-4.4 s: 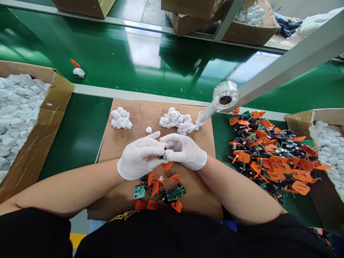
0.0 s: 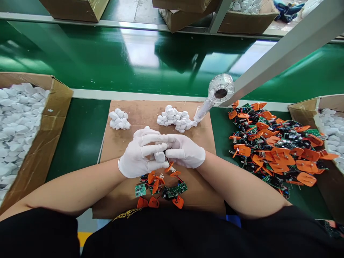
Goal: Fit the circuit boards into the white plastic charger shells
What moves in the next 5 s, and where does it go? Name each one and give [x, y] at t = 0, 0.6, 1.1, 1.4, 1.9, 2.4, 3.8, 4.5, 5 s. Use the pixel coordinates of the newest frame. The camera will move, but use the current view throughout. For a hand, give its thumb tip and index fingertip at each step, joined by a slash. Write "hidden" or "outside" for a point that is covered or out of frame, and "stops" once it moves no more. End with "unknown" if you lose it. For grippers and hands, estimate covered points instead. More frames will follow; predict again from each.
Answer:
green circuit board with orange plug: [166, 159] [169, 154] [168, 149] [164, 153] [170, 155] [161, 151] [157, 151] [153, 78] [139, 79]
white rounded block: [160, 156] [160, 150] [161, 150] [161, 155] [161, 160] [159, 153] [152, 145] [139, 103] [133, 83]
left hand: [169, 166]/[169, 148] [169, 158]/[172, 140] [166, 153]/[167, 142] [168, 159]/[169, 150] [171, 162]/[164, 158] [165, 155]/[162, 148] [158, 143]/[155, 130] [159, 82]/[146, 81] [154, 134]/[155, 133]
right hand: [166, 156]/[157, 145] [164, 153]/[165, 143] [162, 150]/[162, 148] [163, 163]/[164, 158] [156, 169]/[162, 166] [161, 158]/[157, 154] [179, 130]/[178, 123] [178, 127]/[173, 123] [184, 123]/[179, 119]

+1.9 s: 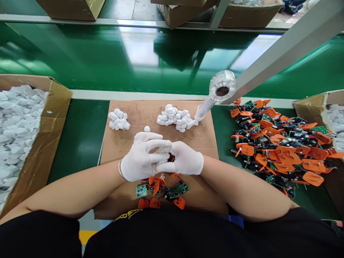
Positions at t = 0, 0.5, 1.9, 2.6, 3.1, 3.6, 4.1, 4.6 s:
green circuit board with orange plug: [170, 157] [160, 153] [155, 160] [153, 75] [33, 70] stops
white rounded block: [161, 161] [158, 155] [150, 146] [94, 114] [21, 72] stops
small white pebble-like piece: [147, 129] [147, 129] [147, 129] [147, 129] [153, 130] [159, 131] [161, 134] hidden
left hand: [171, 162]/[165, 159] [166, 156]/[162, 148] [158, 144]/[154, 130] [158, 80]/[145, 80] [154, 134]/[155, 133] [160, 133]/[160, 123] [161, 138]/[162, 130] [164, 140]/[169, 139]
right hand: [156, 170]/[162, 167] [161, 159]/[157, 155] [179, 130]/[178, 122] [179, 126]/[173, 122] [184, 123]/[180, 119] [170, 138]/[166, 140] [167, 135]/[167, 128] [162, 144]/[164, 135]

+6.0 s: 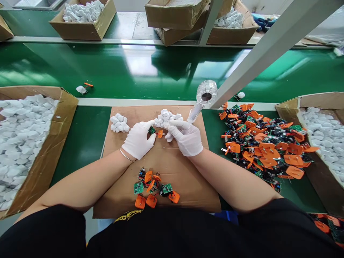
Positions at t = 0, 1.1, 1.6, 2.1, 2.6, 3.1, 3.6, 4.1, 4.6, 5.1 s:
green circuit board with orange plug: [154, 131] [155, 132] [154, 135] [154, 133] [156, 139] [156, 136] [156, 144] stops
left hand: [155, 134]/[157, 123] [158, 133]/[157, 126] [159, 136]/[157, 129] [159, 137]/[156, 129] [161, 141]/[159, 135] [161, 141]/[156, 122] [162, 148]/[157, 133] [163, 153]/[158, 129] [161, 150]/[157, 131] [162, 150]/[161, 135]
right hand: [169, 127]/[169, 123] [167, 134]/[165, 124] [166, 133]/[169, 130] [164, 133]/[165, 126] [160, 141]/[162, 132] [163, 136]/[164, 132] [160, 142]/[158, 132] stops

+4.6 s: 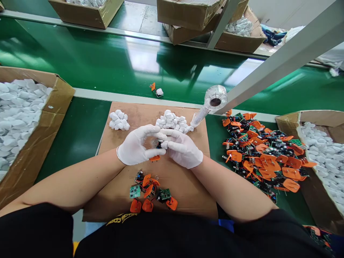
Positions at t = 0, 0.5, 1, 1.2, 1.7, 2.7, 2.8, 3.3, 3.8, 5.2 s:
green circuit board with orange plug: [158, 147] [158, 148] [158, 148] [158, 146] [159, 148] [157, 156] [158, 156] [165, 154] [166, 158] [165, 146]
white rounded block: hidden hidden hidden hidden hidden [161, 158] [160, 158] [161, 152] [161, 160] [160, 148]
left hand: [163, 153]/[163, 133] [165, 153]/[165, 137] [164, 153]/[165, 138] [164, 152]/[165, 137] [165, 152]/[167, 142] [169, 158]/[164, 157] [170, 158]/[166, 157] [168, 158]/[165, 148] [169, 163]/[172, 150] [170, 155]/[173, 139]
right hand: [165, 146]/[161, 133] [162, 147]/[159, 135] [165, 144]/[159, 135] [165, 142]/[159, 134] [164, 145]/[158, 134] [157, 168]/[161, 161] [158, 166]/[161, 160] [167, 153]/[161, 149] [168, 160]/[171, 151] [167, 145]/[162, 141]

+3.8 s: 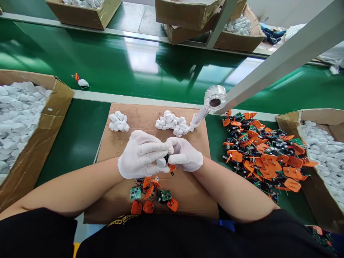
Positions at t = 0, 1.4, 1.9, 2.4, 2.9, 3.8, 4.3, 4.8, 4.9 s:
white rounded block: [161, 162] [159, 151] [158, 158] [157, 161] [156, 155] [157, 153] [159, 156] [161, 155] [160, 153]
left hand: [170, 164]/[172, 152] [170, 156]/[174, 140] [168, 164]/[164, 155] [168, 161]/[162, 159] [168, 159]/[164, 152] [170, 161]/[174, 142] [170, 166]/[173, 145] [169, 156]/[169, 147] [169, 156]/[169, 147]
right hand: [168, 162]/[172, 152] [167, 147]/[163, 142] [164, 162]/[160, 158] [159, 170]/[163, 163] [161, 163]/[160, 158] [165, 151]/[162, 151] [163, 152]/[161, 154] [159, 157]/[158, 150] [160, 158]/[163, 152]

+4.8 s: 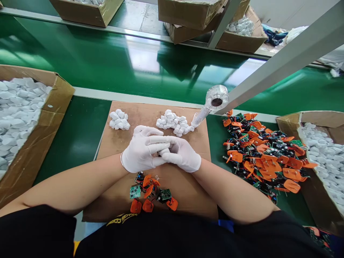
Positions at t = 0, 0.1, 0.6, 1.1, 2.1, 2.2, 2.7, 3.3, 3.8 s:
white rounded block: [164, 152] [163, 150] [161, 150] [159, 155] [123, 88] [120, 82] stops
left hand: [169, 155]/[170, 146] [170, 155]/[170, 145] [168, 164]/[172, 146] [166, 156]/[162, 145] [144, 109]/[140, 103] [133, 127]/[135, 119] [132, 121]/[128, 117] [157, 136]/[158, 132] [158, 140]/[162, 133]
right hand: [159, 156]/[158, 148] [160, 157]/[164, 151] [163, 153]/[162, 152] [168, 147]/[160, 144] [163, 144]/[160, 142] [162, 145]/[160, 144] [162, 145]/[160, 144] [163, 140]/[165, 134] [162, 144]/[162, 135]

